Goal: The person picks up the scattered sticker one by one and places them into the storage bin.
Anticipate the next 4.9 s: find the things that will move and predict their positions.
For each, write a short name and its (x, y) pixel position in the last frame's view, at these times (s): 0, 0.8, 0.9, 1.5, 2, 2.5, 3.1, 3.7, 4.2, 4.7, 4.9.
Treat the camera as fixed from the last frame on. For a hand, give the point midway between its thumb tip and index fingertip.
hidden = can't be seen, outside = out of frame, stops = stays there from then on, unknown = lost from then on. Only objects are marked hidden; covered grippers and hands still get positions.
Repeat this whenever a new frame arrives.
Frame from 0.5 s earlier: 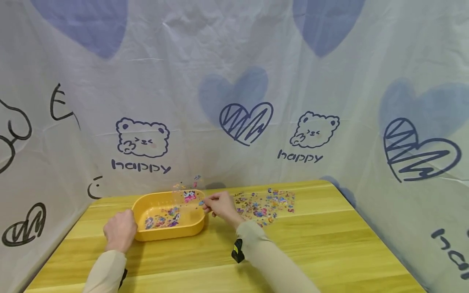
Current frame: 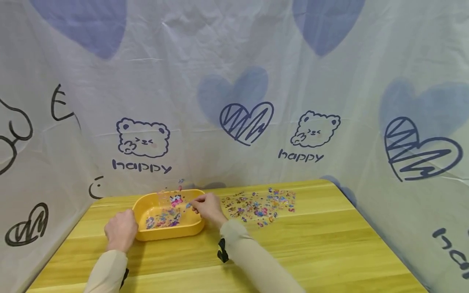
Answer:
clear sticker sheet with pink cartoon figure: (174, 199) (170, 214) (170, 215) (166, 219) stops
right hand: (191, 201) (183, 210) (183, 210) (183, 214) (192, 210) (210, 206) (242, 205) (270, 202) (285, 200) (285, 198) (286, 201)

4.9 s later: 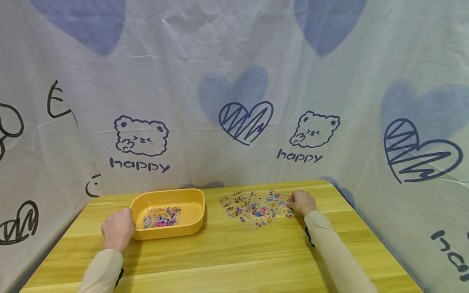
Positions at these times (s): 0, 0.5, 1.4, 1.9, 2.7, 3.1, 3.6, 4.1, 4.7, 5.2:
clear sticker sheet with blue cartoon figures: (281, 203) (281, 204) (288, 201) (292, 200) (300, 195) (288, 191) (272, 192) (257, 191) (230, 186) (209, 183)
right hand: (285, 202) (286, 202) (296, 198) (302, 195) (309, 186) (298, 187) (284, 188) (267, 190) (240, 193) (222, 190)

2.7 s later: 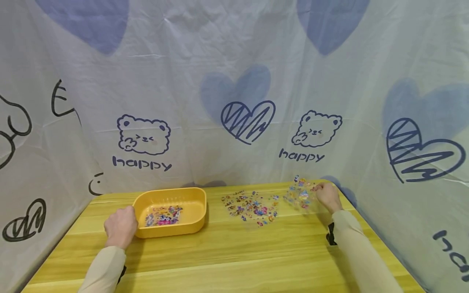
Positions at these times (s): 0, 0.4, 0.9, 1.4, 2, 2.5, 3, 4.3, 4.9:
clear sticker sheet with blue cartoon figures: (301, 195) (289, 191) (274, 191) (259, 190) (232, 185) (211, 182) (193, 191) (180, 210) (180, 213)
right hand: (310, 186) (300, 186) (286, 187) (268, 189) (241, 192) (224, 189) (203, 197) (193, 207) (199, 204)

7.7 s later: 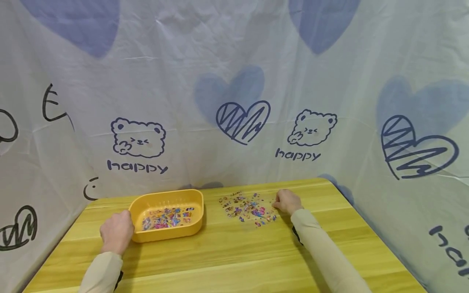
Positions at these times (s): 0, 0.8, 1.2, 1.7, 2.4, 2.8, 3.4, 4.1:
clear sticker sheet with sparse pastel designs: (262, 203) (263, 202) (267, 201) (274, 198) (272, 195) (268, 195) (251, 195) (241, 194)
right hand: (271, 201) (274, 201) (280, 199) (285, 194) (285, 191) (279, 191) (268, 191) (255, 194)

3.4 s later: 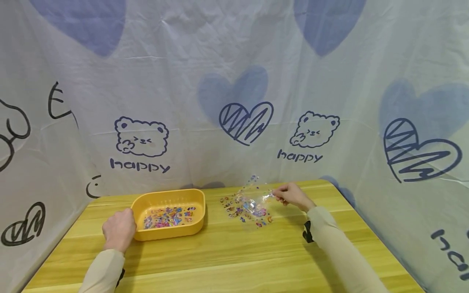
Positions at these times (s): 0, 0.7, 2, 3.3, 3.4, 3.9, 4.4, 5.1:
clear sticker sheet with sparse pastel designs: (254, 195) (243, 194) (189, 187) (163, 209) (163, 210) (163, 215) stops
right hand: (270, 192) (257, 195) (208, 196) (178, 213) (176, 214) (180, 215) (179, 212) (192, 207)

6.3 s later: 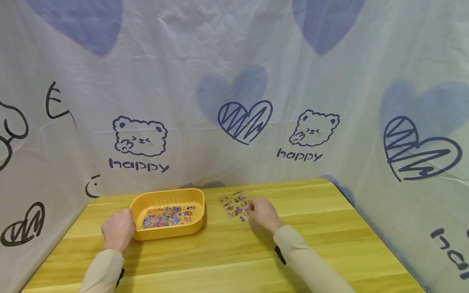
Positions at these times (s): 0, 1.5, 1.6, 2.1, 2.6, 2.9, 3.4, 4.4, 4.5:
clear sticker sheet with pink and purple figures: hidden (257, 214) (258, 214) (263, 214) (276, 213) (279, 211) (277, 204) (253, 200) (250, 199)
right hand: (247, 210) (267, 214) (268, 214) (271, 217) (290, 213) (291, 211) (289, 204) (266, 199) (263, 198)

